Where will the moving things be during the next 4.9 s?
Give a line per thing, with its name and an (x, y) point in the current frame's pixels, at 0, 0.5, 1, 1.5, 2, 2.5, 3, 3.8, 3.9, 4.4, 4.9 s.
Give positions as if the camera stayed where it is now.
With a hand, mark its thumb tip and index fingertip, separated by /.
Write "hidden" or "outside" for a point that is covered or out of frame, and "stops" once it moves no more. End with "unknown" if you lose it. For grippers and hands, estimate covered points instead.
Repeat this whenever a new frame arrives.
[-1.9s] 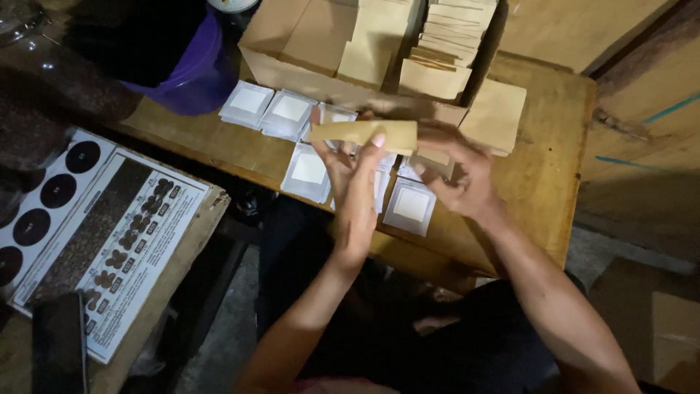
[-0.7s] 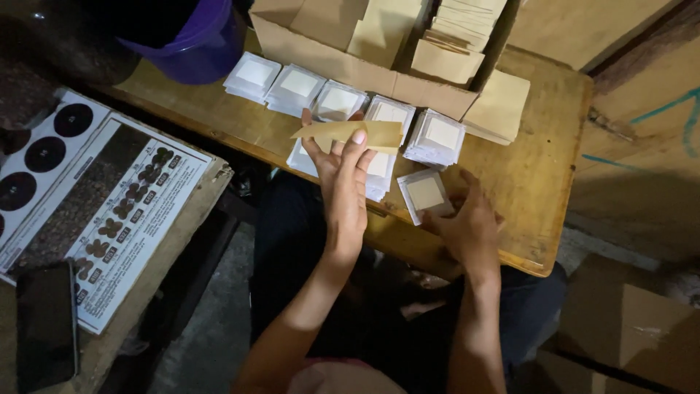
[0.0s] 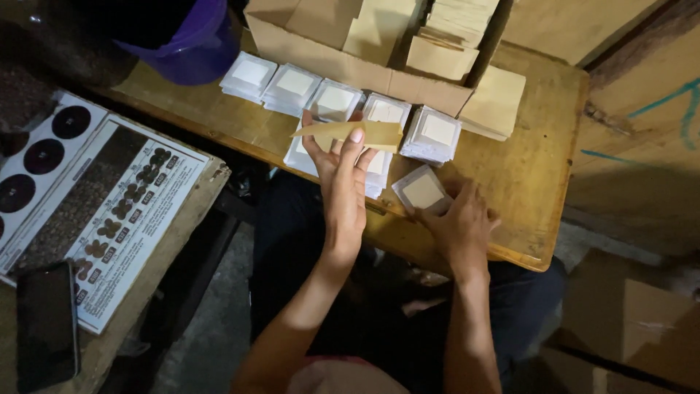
brown paper envelope: (350, 135) (362, 139) (385, 151) (391, 156) (388, 155) (399, 159) (428, 136) outside (376, 9) (370, 23) (371, 13)
white filter sachet: (422, 193) (459, 182) (460, 179) (449, 183) (441, 177) hidden hidden hidden hidden hidden hidden
row of brown paper envelopes: (380, 26) (380, 26) (380, 26) (380, 26) (380, 26) (380, 26) (380, 26) (380, 26) (380, 26) (380, 26) outside
left hand: (358, 131)/(303, 114) (364, 134)/(322, 119) (388, 149)/(344, 133) (403, 155)/(342, 127) (392, 150)/(343, 130) (410, 146)/(351, 140) (409, 129)/(383, 124) outside outside (350, 36)/(342, 16) (354, 51)/(340, 28)
right hand: (407, 213)/(452, 189) (448, 189)/(474, 182) (449, 184)/(462, 174) (446, 181)/(450, 168) (443, 185)/(456, 176) (451, 186)/(454, 155) (449, 154)/(453, 137) outside outside (394, 39)/(399, 30) (389, 44)/outside

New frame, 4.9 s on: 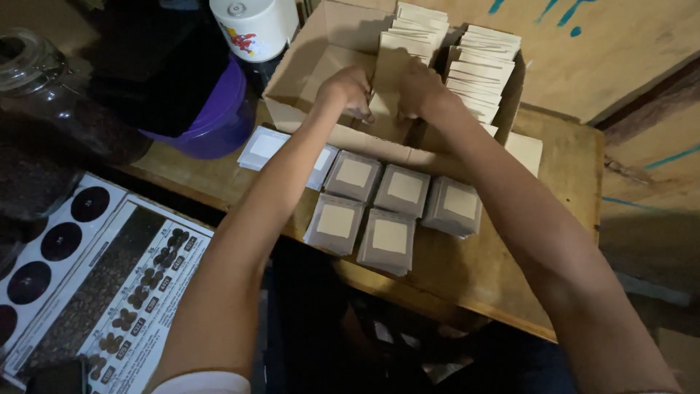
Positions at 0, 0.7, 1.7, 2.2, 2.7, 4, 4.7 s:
brown paper envelope: (387, 90) (388, 70) (392, 82) (391, 78) (392, 77) (397, 82) (400, 80)
left hand: (371, 124)/(357, 105) (373, 102)/(369, 66) (369, 89)/(381, 59) (371, 95)/(364, 41) (387, 98)/(347, 34) (382, 104)/(388, 66) (382, 103)/(389, 73)
right hand: (406, 118)/(414, 67) (422, 86)/(400, 14) (423, 76)/(414, 75) (397, 67)/(415, 38) (413, 81)/(446, 17) (407, 88)/(455, 25) (408, 65)/(406, 55)

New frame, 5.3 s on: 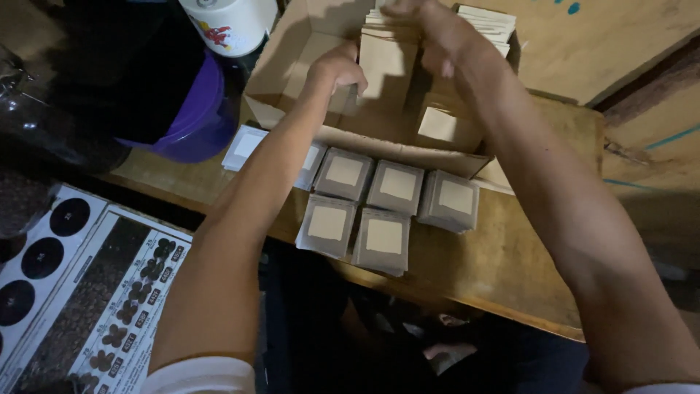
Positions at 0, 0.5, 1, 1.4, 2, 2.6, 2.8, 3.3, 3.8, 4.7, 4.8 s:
brown paper envelope: (386, 68) (384, 71) (384, 84) stops
brown paper envelope: (495, 173) (495, 173) (522, 163) (532, 162) (603, 191) (454, 255) (444, 235) (436, 246) (426, 254) (436, 271) (432, 264)
row of brown paper envelopes: (390, 22) (428, 112) stops
left hand: (361, 93)/(363, 71) (349, 84)/(353, 63) (351, 67)/outside (387, 210)/(387, 155) (435, 304)/(425, 261) (414, 270)/(405, 261) (398, 249)/(389, 236) (404, 268)/(394, 258) (401, 284)/(397, 272) (408, 291)/(395, 279) (409, 284)/(397, 276)

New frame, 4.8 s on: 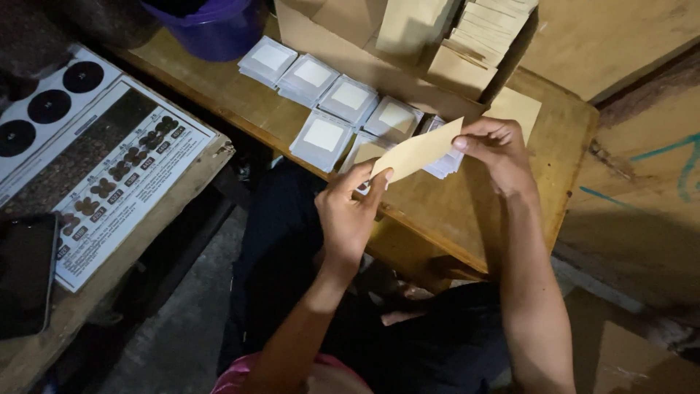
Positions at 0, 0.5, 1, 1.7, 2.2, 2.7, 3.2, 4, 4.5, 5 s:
brown paper envelope: (417, 151) (427, 162) (422, 151) (386, 115) (353, 122) (348, 123) (362, 121) (405, 118) (418, 122) (416, 122)
white filter sachet: (444, 156) (444, 156) (444, 156) (444, 156) (444, 156) (454, 141) (464, 135) (484, 128) (466, 139) (454, 130)
left hand: (392, 171)/(382, 163) (403, 179)/(395, 172) (387, 175)/(383, 162) (416, 148)/(367, 77) (367, 151)/(320, 119) (363, 132)/(318, 95) (371, 119)/(323, 105) (423, 101)/(357, 105) (441, 108)/(362, 108) (435, 108)/(359, 114)
right hand: (451, 143)/(456, 135) (465, 154)/(474, 171) (471, 165)/(452, 141) (398, 201)/(401, 141) (467, 120)/(470, 122) (454, 159)/(475, 157) (461, 147)/(495, 121) (476, 133)/(495, 129) (449, 141)/(465, 135) (447, 134)/(461, 123)

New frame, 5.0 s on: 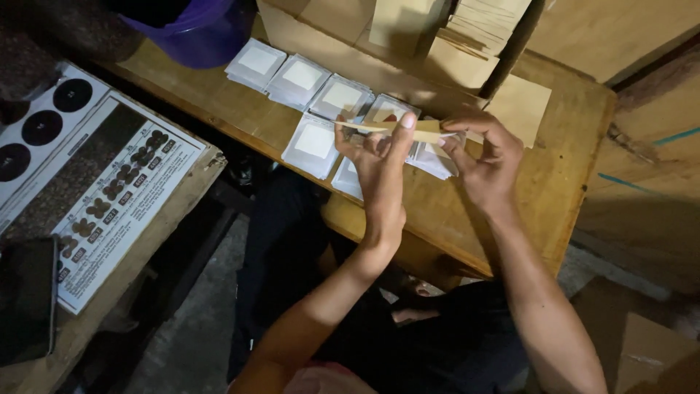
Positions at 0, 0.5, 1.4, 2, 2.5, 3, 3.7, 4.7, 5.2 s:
brown paper envelope: (396, 130) (402, 124) (442, 66) outside (395, 7) (391, 8) (391, 4) (400, 6) (400, 6)
white filter sachet: (440, 135) (455, 131) hidden hidden hidden hidden hidden hidden hidden
left hand: (411, 117)/(338, 122) (402, 105)/(355, 110) (407, 52)/(407, 39) outside outside outside outside (388, 88)/(393, 73) (414, 114)/(419, 100)
right hand: (434, 138)/(447, 126) (455, 138)/(475, 103) (482, 58)/(487, 70) outside outside outside outside (531, 109)/(562, 103) (543, 114)/(559, 108)

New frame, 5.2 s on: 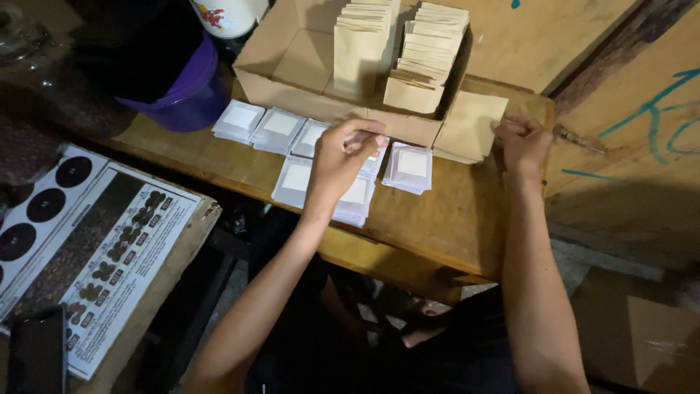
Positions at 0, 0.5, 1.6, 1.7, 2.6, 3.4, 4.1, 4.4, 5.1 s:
brown paper envelope: (472, 124) (525, 81) (409, 128) (410, 131) (407, 135) (408, 125) (405, 126) (401, 129) (417, 98)
left hand: (383, 139)/(384, 128) (412, 151)/(411, 134) (381, 131)/(374, 129) (381, 133)/(373, 131) (377, 134)/(374, 133) (379, 135)/(374, 135) (373, 135)/(367, 126) (368, 140)/(364, 134) (377, 124)/(342, 101)
right hand: (495, 124)/(507, 117) (526, 104)/(526, 104) (439, 126)/(444, 115) (439, 128)/(448, 108) (435, 132)/(448, 120) (435, 130)/(440, 128) (448, 140)/(434, 122) (450, 143)/(437, 121) (416, 155)/(431, 120)

